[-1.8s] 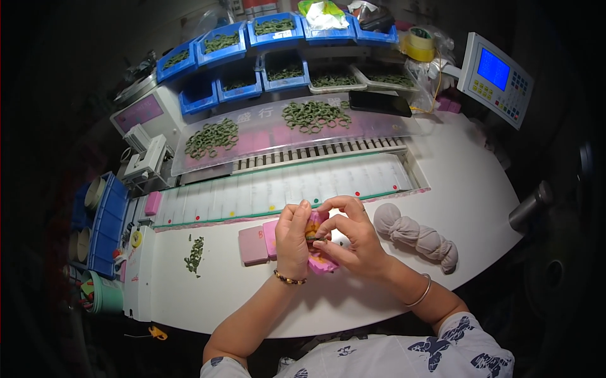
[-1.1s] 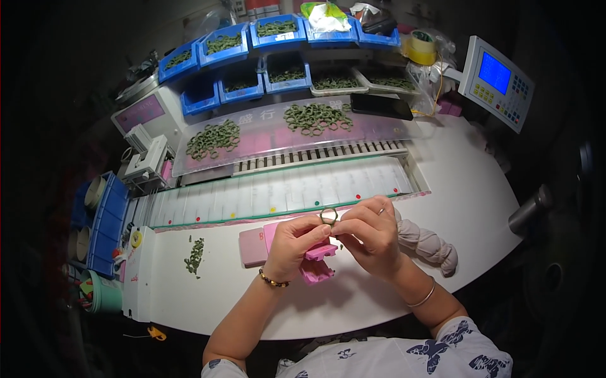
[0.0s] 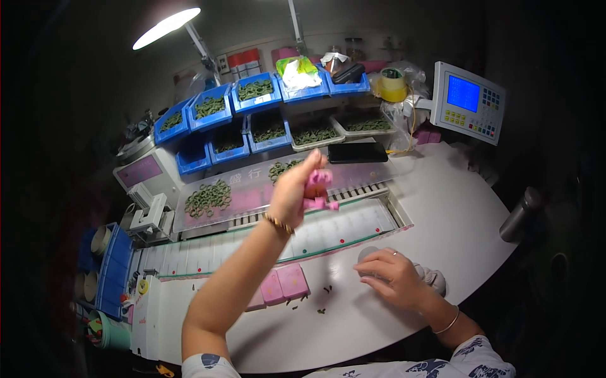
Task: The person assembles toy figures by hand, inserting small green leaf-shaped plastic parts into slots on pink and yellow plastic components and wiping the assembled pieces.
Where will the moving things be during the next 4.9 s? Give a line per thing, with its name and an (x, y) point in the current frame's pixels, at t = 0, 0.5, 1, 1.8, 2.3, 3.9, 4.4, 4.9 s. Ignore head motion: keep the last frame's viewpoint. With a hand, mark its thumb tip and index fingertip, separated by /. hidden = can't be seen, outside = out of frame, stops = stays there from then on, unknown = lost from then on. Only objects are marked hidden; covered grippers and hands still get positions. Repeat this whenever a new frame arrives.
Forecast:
pink rubber mold: (318, 190) (305, 279) (324, 296) (279, 269) (299, 271) (160, 253) stops
pink rubber mold: (293, 282) (293, 282) (293, 282) (293, 282) hidden (305, 263) (315, 268) (309, 258)
knotted grey cloth pouch: (417, 271) (385, 266) (350, 293) (405, 271) (399, 267) stops
left hand: (311, 151)/(323, 162) (290, 247)/(314, 253) (304, 262)/(327, 260) (261, 248)/(288, 256) (301, 263)/(305, 256) (267, 243)/(272, 238) (330, 289)/(319, 241) (321, 278)/(302, 250)
right hand: (364, 283)/(358, 270) (385, 278)/(370, 243) (355, 301)/(330, 289) (384, 278)/(366, 260) (321, 278)/(319, 257) (317, 283)/(310, 239) (315, 289)/(310, 251) (332, 251)/(328, 223)

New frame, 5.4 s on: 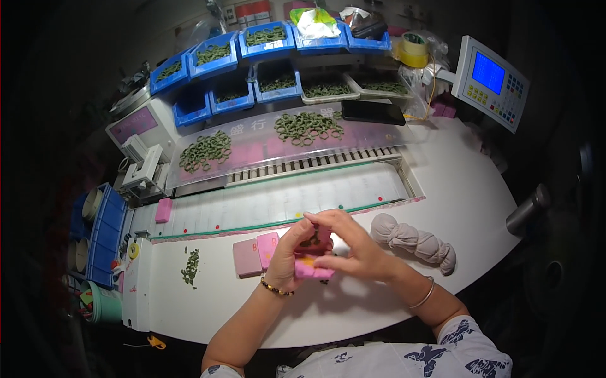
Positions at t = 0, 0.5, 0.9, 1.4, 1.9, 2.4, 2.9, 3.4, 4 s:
pink rubber mold: (313, 253) (309, 258) (293, 239) (316, 267) (307, 262) (314, 280) (313, 282) (319, 278) (322, 263)
green leaf-shaped molded piece: (313, 240) (303, 251) (305, 255) (314, 228) (300, 219) (320, 229) (325, 231) hidden hidden
left hand: (302, 219)/(321, 225) (291, 223)/(307, 231) (272, 210)/(293, 222) (318, 237)/(327, 234) (305, 231)/(311, 231) (317, 241)/(327, 246) (323, 245)/(329, 251) (326, 244)/(338, 244) (312, 230)/(326, 232)
right hand: (319, 258)/(309, 216) (314, 255)/(318, 245) (316, 259)/(323, 250) (327, 244)/(333, 240) (333, 232)/(327, 232) (331, 235)/(321, 220) (330, 235)/(319, 222) (388, 100)/(385, 95) (339, 289)/(321, 268)

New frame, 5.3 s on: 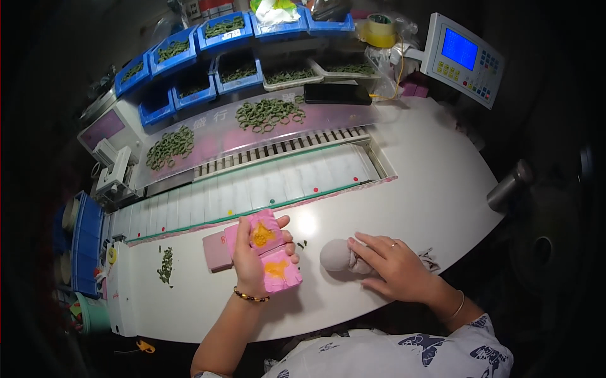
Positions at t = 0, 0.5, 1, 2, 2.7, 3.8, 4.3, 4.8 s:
pink rubber mold: (271, 251) (285, 267) (272, 270) (249, 256) (260, 253) (166, 205) (135, 210) (135, 210)
pink rubber mold: (231, 241) (231, 241) (231, 241) (231, 241) (231, 241) (241, 244) (270, 211) (283, 223)
knotted grey cloth pouch: (358, 258) (354, 221) (340, 216) (300, 273) (375, 232) stops
left hand: (240, 215)/(284, 220) (262, 231)/(300, 230) (250, 234)/(288, 233) (232, 273)/(253, 237) (255, 238)/(274, 232) (177, 208)/(164, 205) (243, 194)/(271, 193) (303, 249)/(297, 196)
right hand: (365, 281)/(352, 243) (360, 247)/(351, 218) (359, 243)/(331, 223) (336, 287)/(295, 276) (332, 247)/(319, 218) (254, 261)/(236, 217) (280, 240)/(271, 176) (291, 240)/(284, 206)

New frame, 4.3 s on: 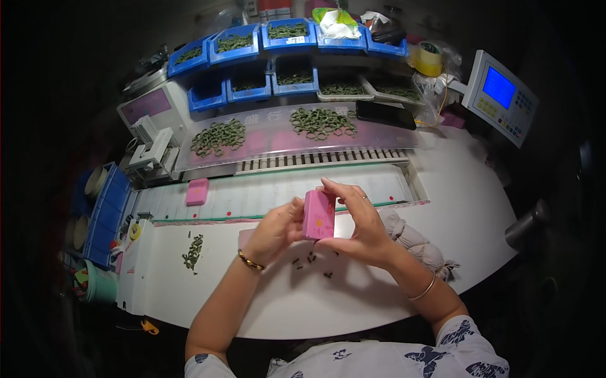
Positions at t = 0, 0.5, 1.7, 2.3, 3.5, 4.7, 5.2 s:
pink rubber mold: (319, 215) (330, 227) (310, 245) (306, 251) (326, 272) (338, 233) (322, 242)
green leaf-shaped molded piece: hidden hidden (305, 239) (333, 219) (344, 231) hidden hidden
left hand: (292, 194)/(315, 198) (339, 255)/(341, 205) (301, 213)/(312, 224) (300, 207)/(315, 222) (338, 241)/(340, 240) (312, 212)/(344, 218) (299, 203)/(335, 219)
right hand: (321, 244)/(326, 181) (332, 245)/(330, 212) (321, 251)/(320, 214) (344, 227)/(350, 221) (352, 224)/(349, 221) (354, 257)/(338, 242) (370, 266)/(357, 250)

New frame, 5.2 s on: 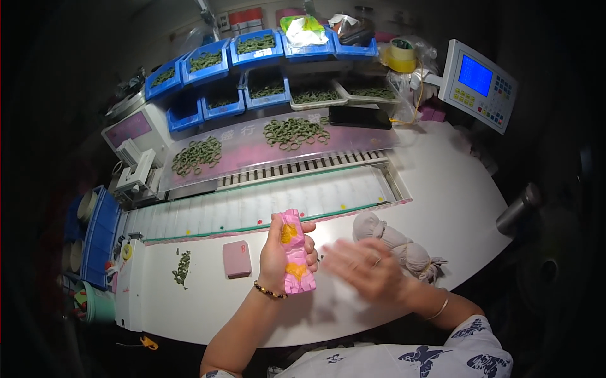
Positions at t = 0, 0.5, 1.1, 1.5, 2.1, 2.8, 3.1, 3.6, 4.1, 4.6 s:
pink rubber mold: (295, 251) (300, 268) (287, 264) (254, 264) (235, 260) (272, 255) (283, 261) (239, 217) (194, 205) (154, 214)
dusty pale pink rubber mold: (237, 259) (237, 259) (237, 259) (237, 259) (237, 259) (237, 259) (237, 259) (237, 259) (237, 259) (299, 237)
knotted grey cloth pouch: (393, 243) (369, 205) (331, 227) (324, 240) (300, 282) (383, 243) stops
left hand: (272, 215)/(310, 227) (279, 226)/(315, 232) (273, 229)/(305, 235) (250, 236)/(277, 223) (260, 270)/(268, 229) (280, 239)/(291, 233) (290, 261)/(290, 248) (255, 225)/(243, 215) (217, 212)/(196, 207) (314, 261)/(298, 209)
right hand: (347, 270)/(330, 256) (383, 225)/(373, 193) (352, 254)/(324, 230) (357, 262)/(326, 236) (336, 291)/(301, 275) (330, 256)/(321, 229) (313, 264)/(310, 249) (313, 232)/(313, 202) (312, 237)/(309, 213) (304, 258)/(299, 219)

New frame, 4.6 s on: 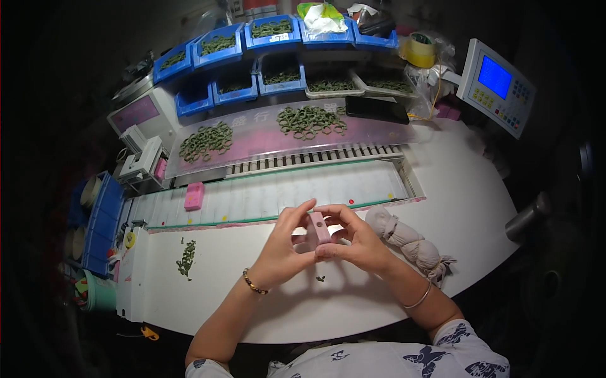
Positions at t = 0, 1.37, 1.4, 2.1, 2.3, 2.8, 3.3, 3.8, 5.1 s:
dusty pale pink rubber mold: (317, 231) (308, 251) (308, 250) (315, 262) (313, 265) (310, 258) (318, 265) (320, 272) (344, 250)
green leaf-shaped molded piece: hidden (308, 249) (308, 249) (331, 222) (320, 224) (310, 218) (325, 226) (341, 231) hidden
left hand: (328, 256)/(315, 201) (303, 221)/(321, 228) (301, 220)/(320, 228) (316, 224)/(334, 238) (321, 234)/(332, 237) (313, 230)/(319, 227) (324, 238)/(327, 242) (332, 246)/(334, 250) (321, 223)/(347, 230)
right hand: (319, 253)/(316, 211) (318, 258)/(317, 216) (318, 255)/(317, 218) (341, 235)/(346, 230) (329, 244)/(335, 239) (338, 227)/(332, 228) (346, 214)/(334, 212) (330, 240)/(329, 235) (346, 273)/(331, 261)

